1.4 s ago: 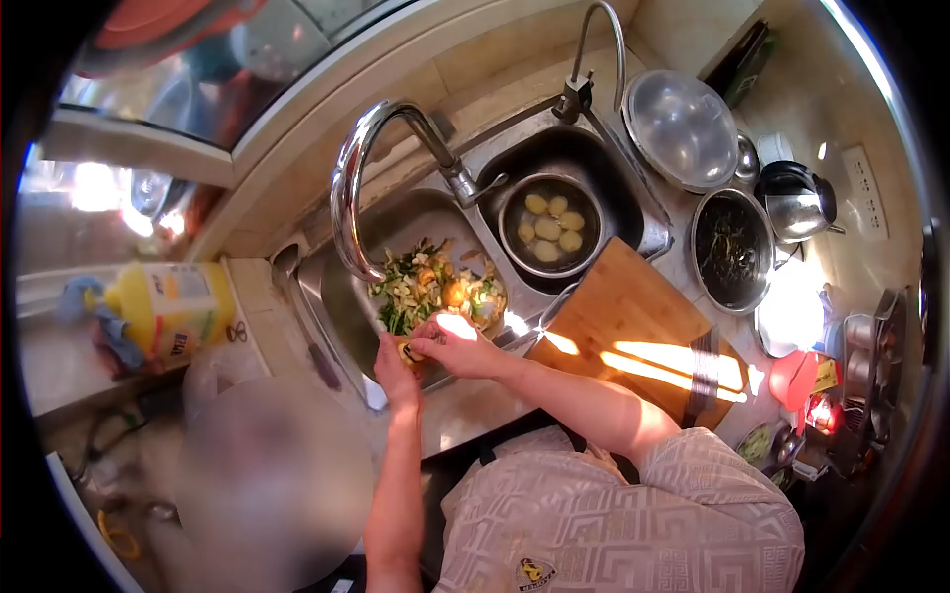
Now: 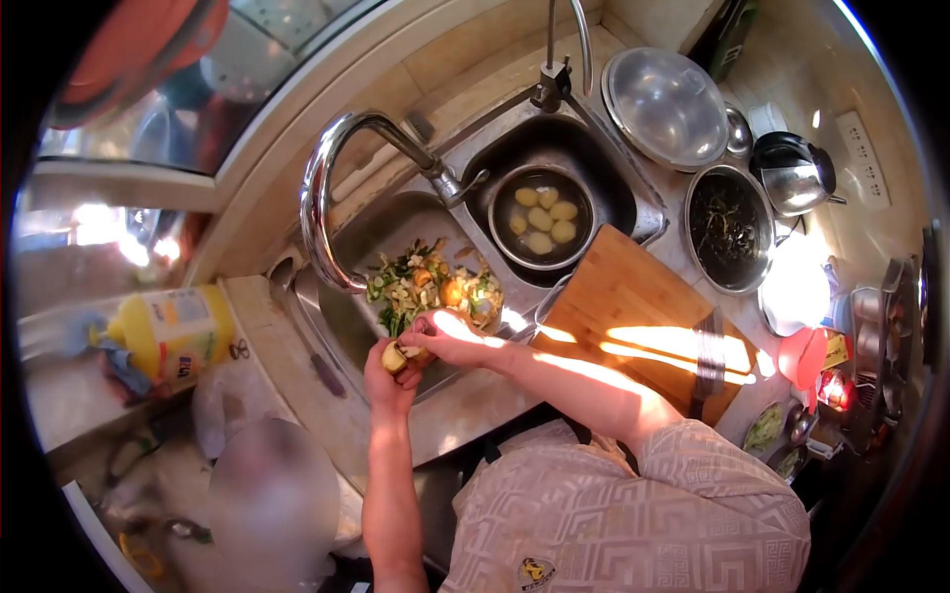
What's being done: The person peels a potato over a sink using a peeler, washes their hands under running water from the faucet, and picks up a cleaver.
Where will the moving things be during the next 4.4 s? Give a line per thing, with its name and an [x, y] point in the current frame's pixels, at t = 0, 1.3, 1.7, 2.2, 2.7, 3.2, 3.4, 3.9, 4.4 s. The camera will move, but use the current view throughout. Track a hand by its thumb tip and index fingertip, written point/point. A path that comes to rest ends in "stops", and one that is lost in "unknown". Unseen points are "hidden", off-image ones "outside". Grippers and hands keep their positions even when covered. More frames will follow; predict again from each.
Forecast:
small metal peeler: [411, 350] [414, 355] [418, 354] [416, 359] [425, 348] [419, 354] [428, 312] [419, 348] [407, 352]
right hand: [405, 335]/[415, 340] [404, 360]/[411, 359] [406, 349]/[418, 355] [404, 360]/[416, 360] [414, 352]/[420, 346] [406, 354]/[419, 356] [438, 304]/[442, 313] [411, 354]/[417, 347] [402, 343]/[411, 347]

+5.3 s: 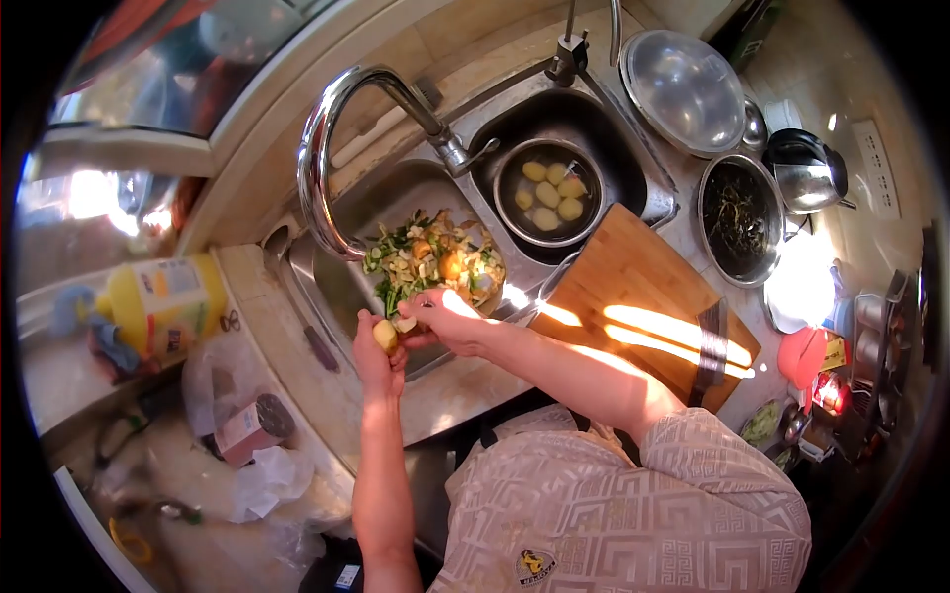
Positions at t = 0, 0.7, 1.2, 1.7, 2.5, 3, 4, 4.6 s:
small metal peeler: [410, 317] [402, 328] [401, 330] stops
left hand: [354, 313]/[382, 323] [357, 314]/[396, 323] [365, 311]/[401, 329] [353, 334]/[378, 319] [359, 328]/[382, 325] stops
right hand: [398, 310]/[409, 323] [395, 323]/[409, 329] [393, 321]/[412, 327] [418, 282]/[429, 283] [397, 346]/[397, 328] [392, 339]/[411, 336] stops

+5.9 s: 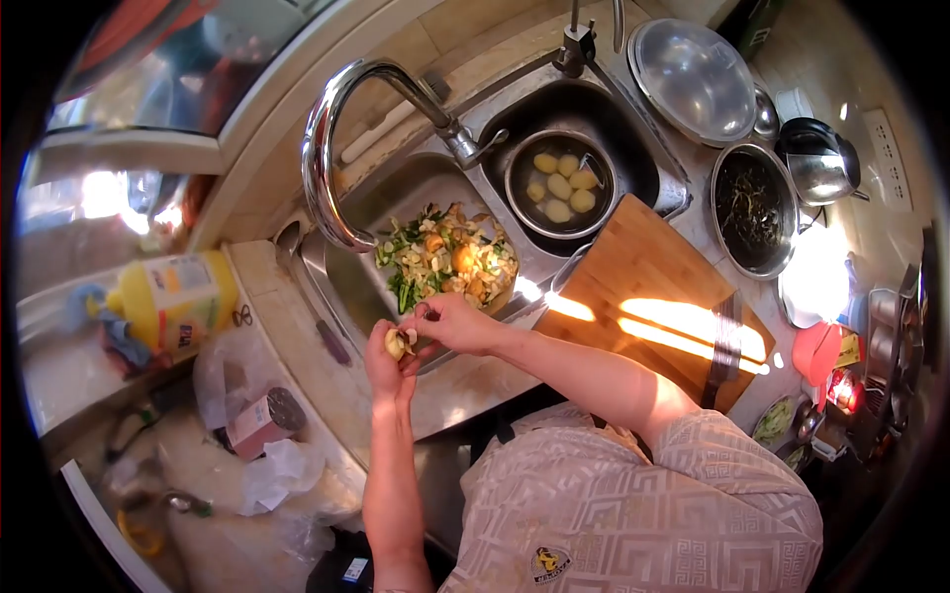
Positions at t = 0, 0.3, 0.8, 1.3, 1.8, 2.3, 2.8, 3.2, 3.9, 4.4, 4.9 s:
small metal peeler: [413, 332] [414, 333] [420, 325] [473, 297] [523, 270] [526, 275] [529, 268] [458, 326] [408, 327] [407, 324] [410, 313]
small potato: [395, 342] [402, 346] [398, 346] [468, 248] [554, 177] hidden hidden hidden hidden hidden hidden
small potato: hidden hidden hidden hidden hidden hidden [443, 262] [434, 326] [395, 331] [390, 335] [383, 325]
left hand: [377, 320]/[395, 328] [384, 320]/[395, 330] [387, 319]/[410, 329] [482, 246]/[477, 238] [442, 290]/[441, 292] [435, 248]/[423, 229] [447, 265]/[443, 248] [465, 344]/[435, 312] [370, 320]/[389, 323] [375, 316]/[391, 325] [367, 308]/[381, 313]
right hand: [409, 320]/[417, 329] [404, 328]/[418, 339] [409, 309]/[417, 320] [468, 296]/[476, 292] [511, 270]/[526, 271] [511, 269]/[522, 269] [515, 266]/[522, 259] [464, 311]/[457, 308] [401, 339]/[402, 322] [405, 313]/[415, 321] [409, 298]/[412, 308]

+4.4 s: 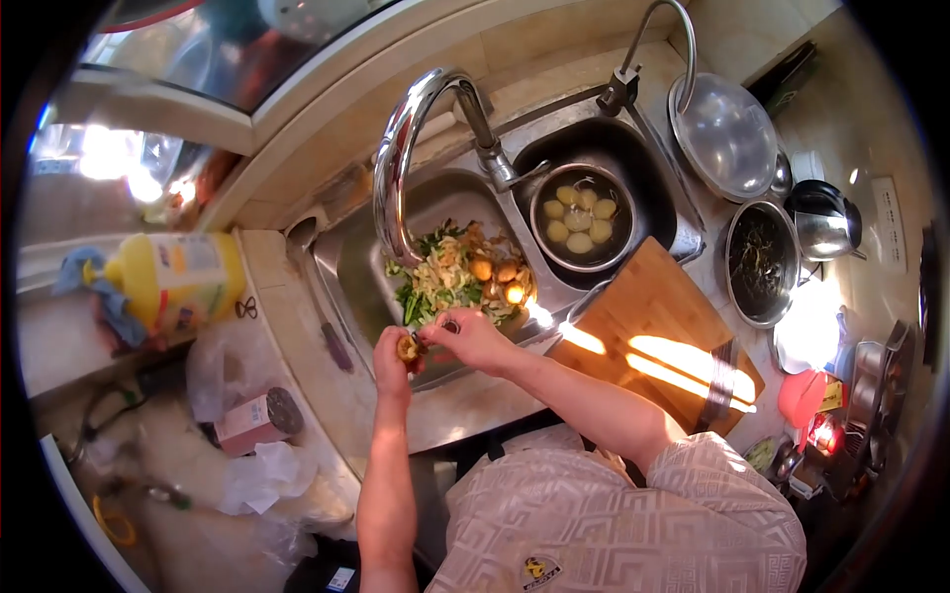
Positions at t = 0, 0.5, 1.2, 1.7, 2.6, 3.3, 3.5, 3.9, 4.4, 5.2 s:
small metal peeler: [429, 339] [431, 328] [428, 338] [425, 336] [425, 343] [442, 329] [437, 338] [451, 317] [444, 322] [455, 340]
small potato: [407, 348] [400, 337] [402, 337] [400, 338] [408, 341] [403, 350] [404, 343] [413, 350] [448, 355] [442, 339]
left hand: [394, 327]/[408, 338] [385, 318]/[400, 325] [380, 327]/[402, 317] [373, 326]/[401, 326] [380, 329]/[403, 336] [390, 327]/[409, 340] [388, 324]/[409, 335] [395, 327]/[415, 342] [439, 331]/[435, 337] [421, 321]/[441, 331]
right hand: [428, 329]/[436, 338] [432, 314]/[432, 324] [429, 320]/[427, 330] [423, 328]/[424, 338] [419, 339]/[427, 346] [435, 325]/[443, 338] [434, 334]/[441, 346] [442, 326]/[446, 321] [446, 329]/[456, 329] [451, 347]/[450, 333]

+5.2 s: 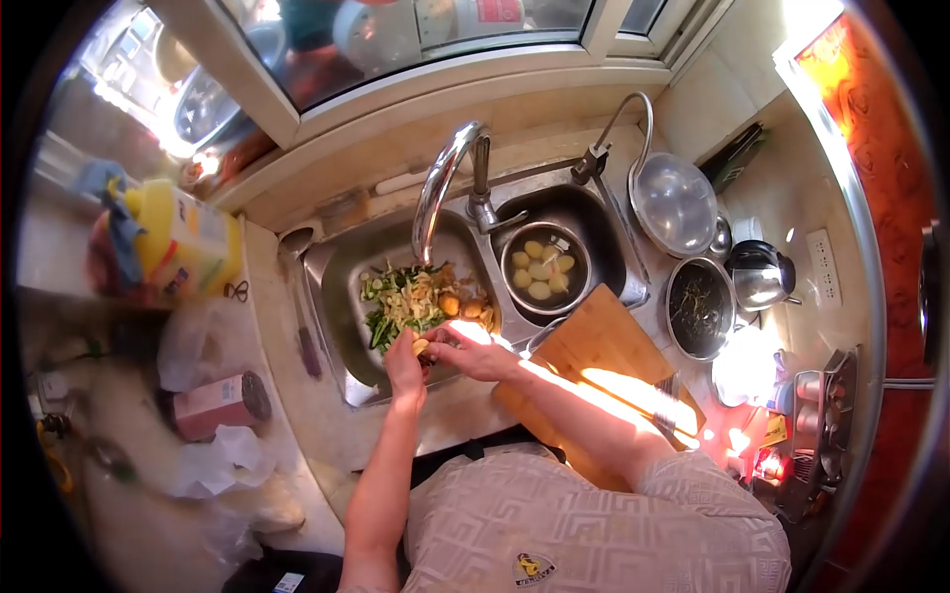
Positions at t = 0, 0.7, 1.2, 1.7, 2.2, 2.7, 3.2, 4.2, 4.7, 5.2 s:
small metal peeler: [435, 345] [415, 345] [414, 342] [408, 357] [401, 374] [395, 366] [388, 373] [403, 355] [396, 354] hidden
small potato: [420, 347] [395, 352] [398, 346] [391, 357] [383, 370] [386, 378] [377, 368] [374, 353] [373, 355] [373, 365]
left hand: [404, 329]/[420, 340] [362, 333]/[396, 342] [381, 337]/[394, 350] [365, 347]/[395, 359] [354, 359]/[390, 368] [362, 363]/[382, 366] [345, 361]/[375, 362] [353, 341]/[378, 347] [352, 335]/[374, 350] [353, 345]/[373, 360]
right hand: [432, 349]/[429, 341] [417, 337]/[418, 342] [415, 338]/[415, 346] [416, 341]/[423, 343] [390, 376]/[396, 367] [391, 356]/[395, 364] [379, 366]/[388, 372] [397, 348]/[396, 351] [391, 344]/[393, 353] [419, 330]/[424, 332]

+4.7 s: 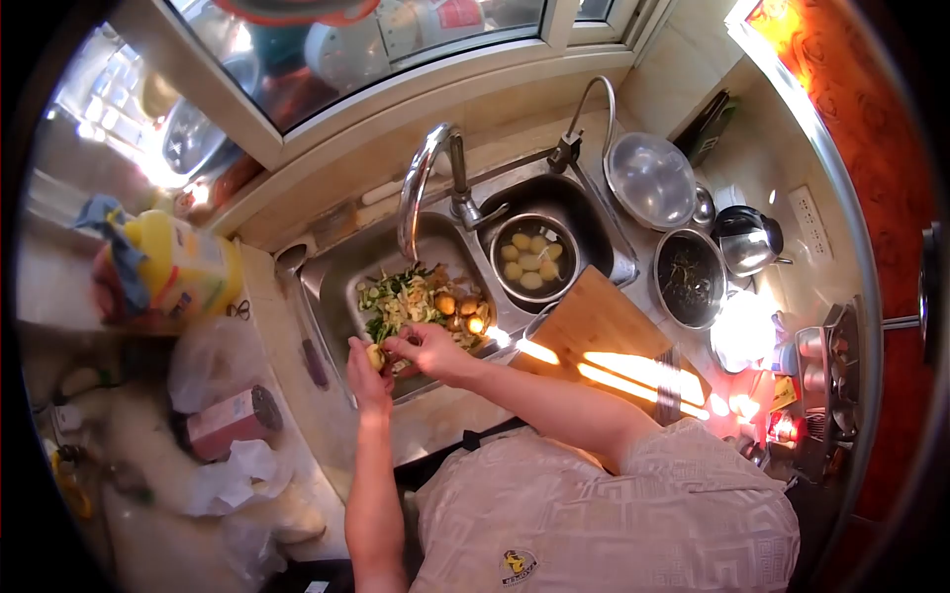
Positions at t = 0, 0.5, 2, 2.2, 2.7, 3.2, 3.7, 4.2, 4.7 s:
small metal peeler: [395, 351] hidden [402, 350] [410, 333] [403, 350] [404, 349] [403, 345] [425, 303] [402, 346]
left hand: [352, 339]/[374, 351] [355, 349]/[375, 361] [363, 325]/[387, 335] [358, 327]/[383, 342] [374, 317]/[394, 349] [365, 318]/[401, 343] [353, 327]/[393, 358] [364, 323]/[388, 342] [372, 333]/[383, 332]
right hand: [389, 342]/[392, 351] [416, 329]/[422, 331] [396, 342]/[401, 344] [407, 320]/[409, 327] [399, 352]/[394, 337] [401, 333]/[403, 339] [394, 330]/[404, 339] [411, 313]/[426, 319] [397, 339]/[400, 344]

